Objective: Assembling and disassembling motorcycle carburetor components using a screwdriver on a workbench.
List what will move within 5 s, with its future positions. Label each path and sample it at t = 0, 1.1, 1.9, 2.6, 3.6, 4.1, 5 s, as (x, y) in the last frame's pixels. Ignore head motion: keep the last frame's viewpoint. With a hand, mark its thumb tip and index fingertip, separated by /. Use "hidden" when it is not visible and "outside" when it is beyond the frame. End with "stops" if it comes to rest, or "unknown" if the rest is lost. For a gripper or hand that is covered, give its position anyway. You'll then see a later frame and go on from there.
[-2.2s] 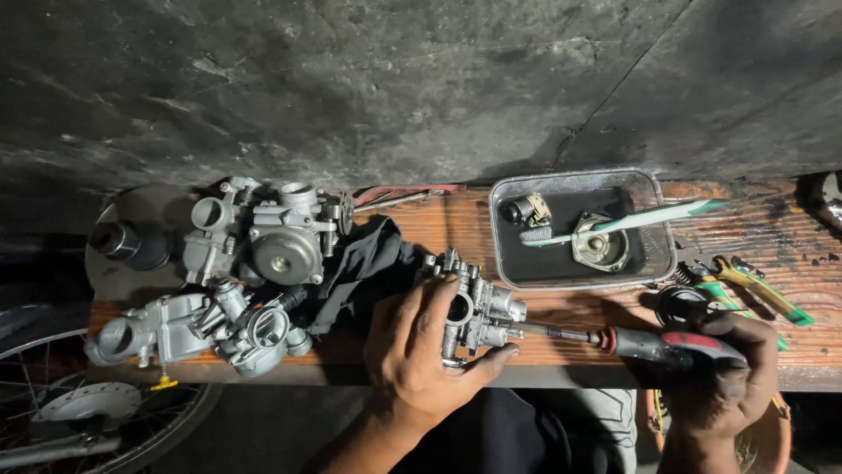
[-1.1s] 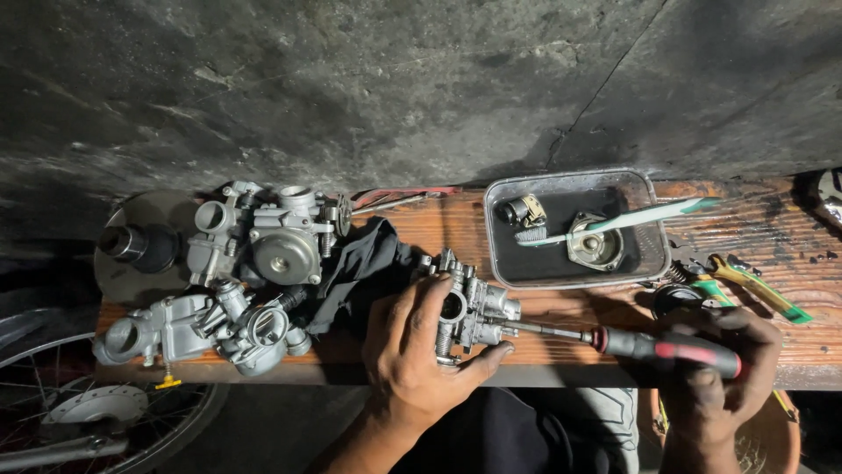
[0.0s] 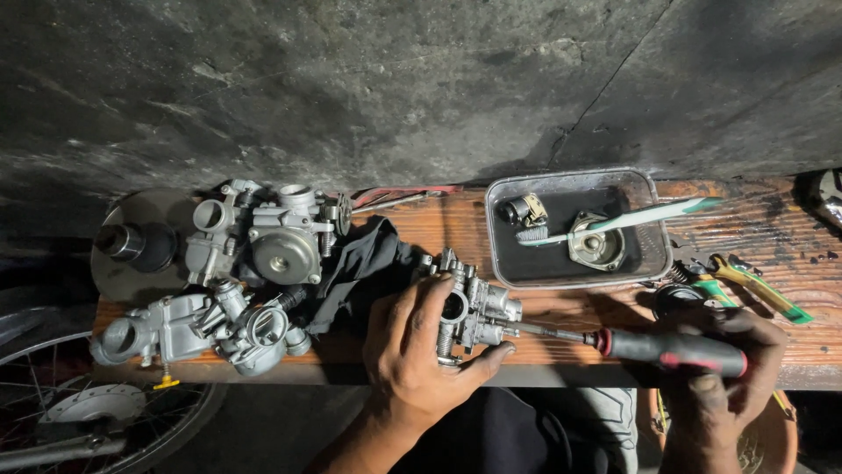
right hand: (705, 374)/(729, 330) (686, 386)/(726, 332) (718, 372)/(719, 327) (700, 387)/(728, 331) (693, 378)/(728, 324) (705, 370)/(724, 324) (717, 385)/(727, 319)

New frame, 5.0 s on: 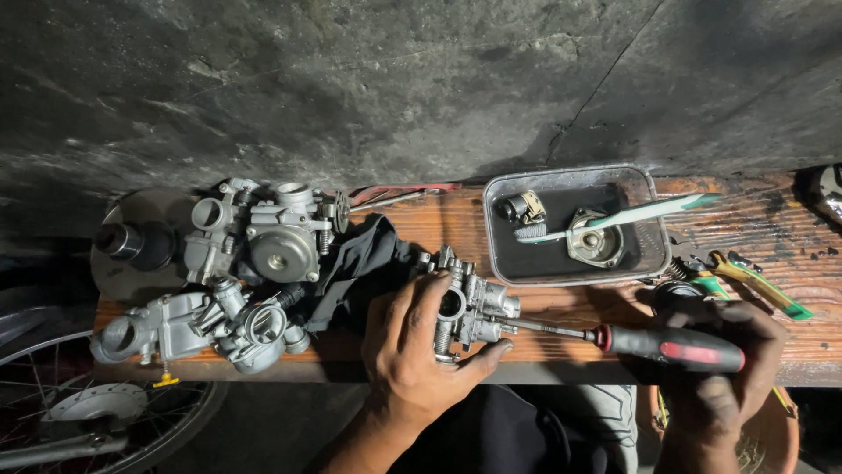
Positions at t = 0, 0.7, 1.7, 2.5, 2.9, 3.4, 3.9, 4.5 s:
red and black screwdriver: (620, 340) (619, 340) (620, 342) (604, 334) (543, 302) (539, 303) stops
right hand: (715, 382)/(726, 316) (718, 362)/(723, 312) (667, 378)/(710, 349) (629, 369)/(678, 351) (567, 338)/(580, 314) (497, 330)/(505, 307) (551, 326)/(559, 311) (635, 320)/(659, 288)

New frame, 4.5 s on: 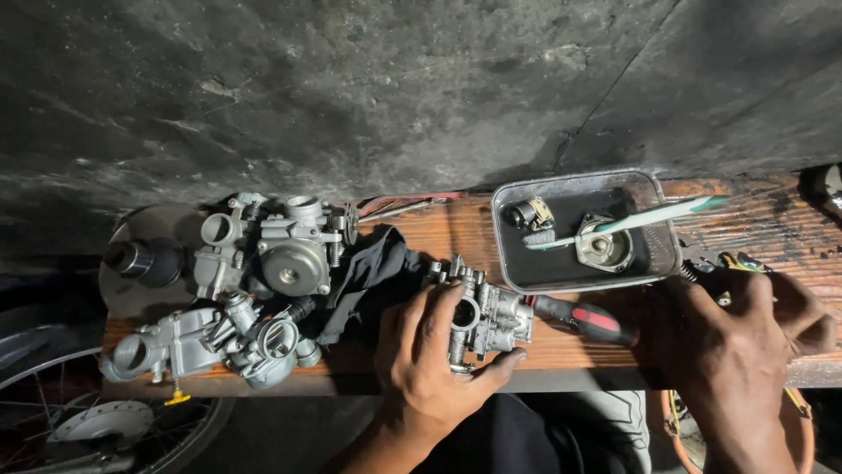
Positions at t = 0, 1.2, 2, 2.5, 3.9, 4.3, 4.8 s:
silver carburetor body: (482, 316) (484, 330) (507, 342) (492, 347) (484, 343) stops
red and black screwdriver: (547, 307) (547, 307) (553, 308) (601, 327) (622, 352) stops
left hand: (518, 342)/(457, 290) (518, 364)/(462, 356) (555, 365)/(525, 305) (538, 382)/(484, 320) (532, 376)/(483, 319) stops
right hand: (644, 323)/(667, 291) (581, 359)/(598, 314) (576, 341)/(597, 298) (655, 369)/(670, 328) (693, 372)/(695, 338) stops

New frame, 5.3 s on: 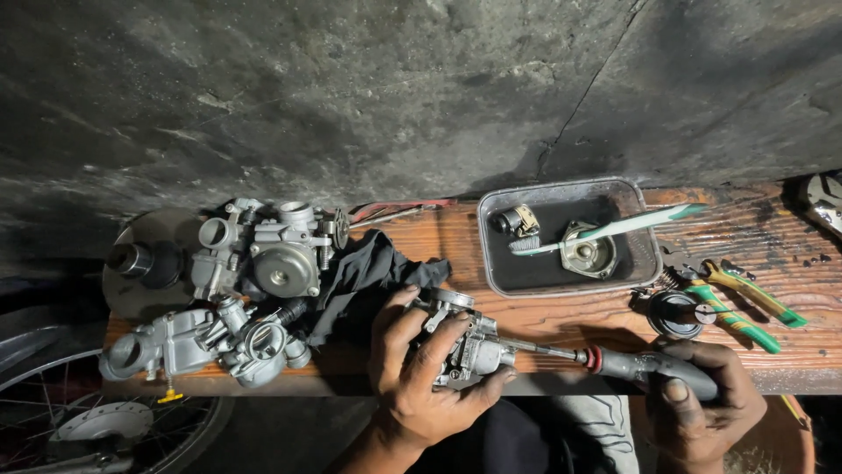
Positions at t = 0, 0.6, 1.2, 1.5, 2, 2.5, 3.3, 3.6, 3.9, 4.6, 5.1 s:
left hand: (510, 373)/(464, 320) (507, 362)/(466, 317) (504, 358)/(465, 318) (500, 360)/(464, 319) (504, 358)/(465, 318) (501, 358)/(467, 313) (502, 361)/(465, 318) stops
right hand: (675, 380)/(675, 352) (687, 380)/(673, 344) (705, 366)/(693, 340) (669, 400)/(715, 332) (687, 395)/(718, 341) (704, 379)/(705, 341) (688, 400)/(711, 341) (708, 380)/(695, 338) (676, 388)/(711, 340) (693, 387)/(723, 332) (700, 370)/(710, 333)

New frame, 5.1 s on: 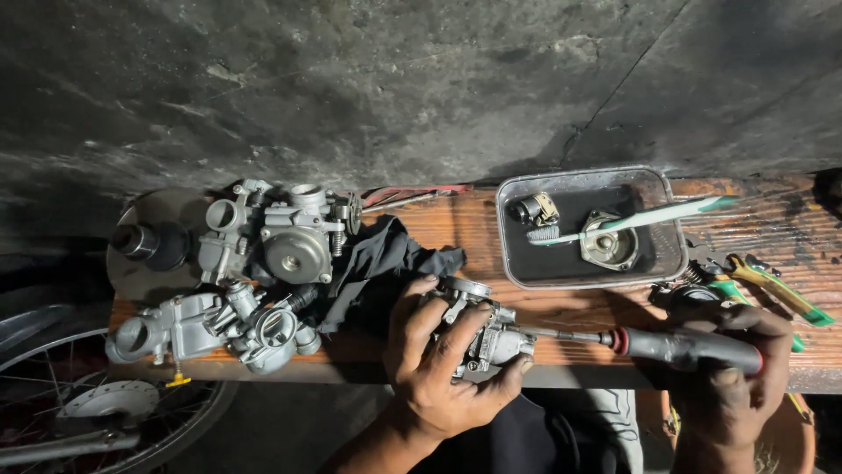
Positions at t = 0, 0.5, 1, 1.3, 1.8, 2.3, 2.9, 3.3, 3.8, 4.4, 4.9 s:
right hand: (725, 370)/(734, 332) (744, 368)/(719, 329) (673, 356)/(720, 322) (717, 378)/(730, 324) (717, 380)/(731, 326) (716, 379)/(738, 323) (717, 386)/(733, 327) (728, 372)/(731, 326) (745, 368)/(723, 324) (720, 346)/(723, 336) (730, 390)/(735, 326)

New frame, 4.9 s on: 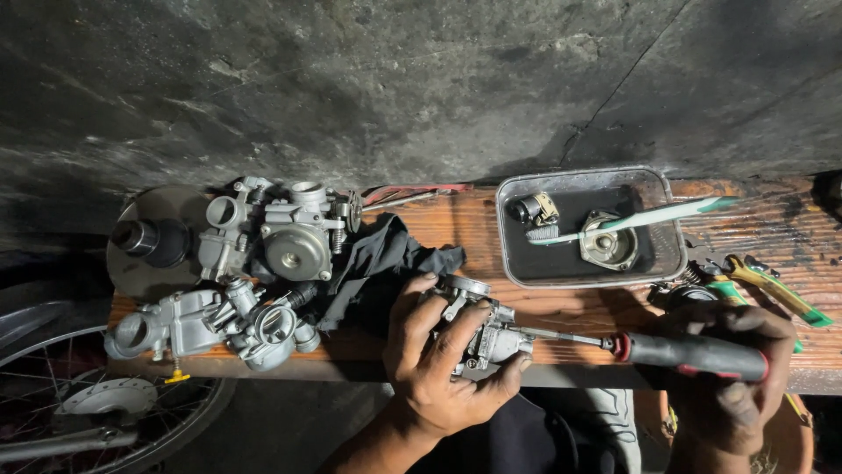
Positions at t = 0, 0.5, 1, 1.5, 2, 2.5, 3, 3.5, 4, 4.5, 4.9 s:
right hand: (730, 389)/(735, 326) (722, 386)/(739, 331) (718, 384)/(736, 329) (726, 380)/(740, 335) (750, 368)/(725, 333) (706, 339)/(725, 334) (740, 392)/(740, 322) (701, 390)/(742, 333) (738, 363)/(733, 329) (764, 376)/(737, 328) (702, 393)/(747, 334)

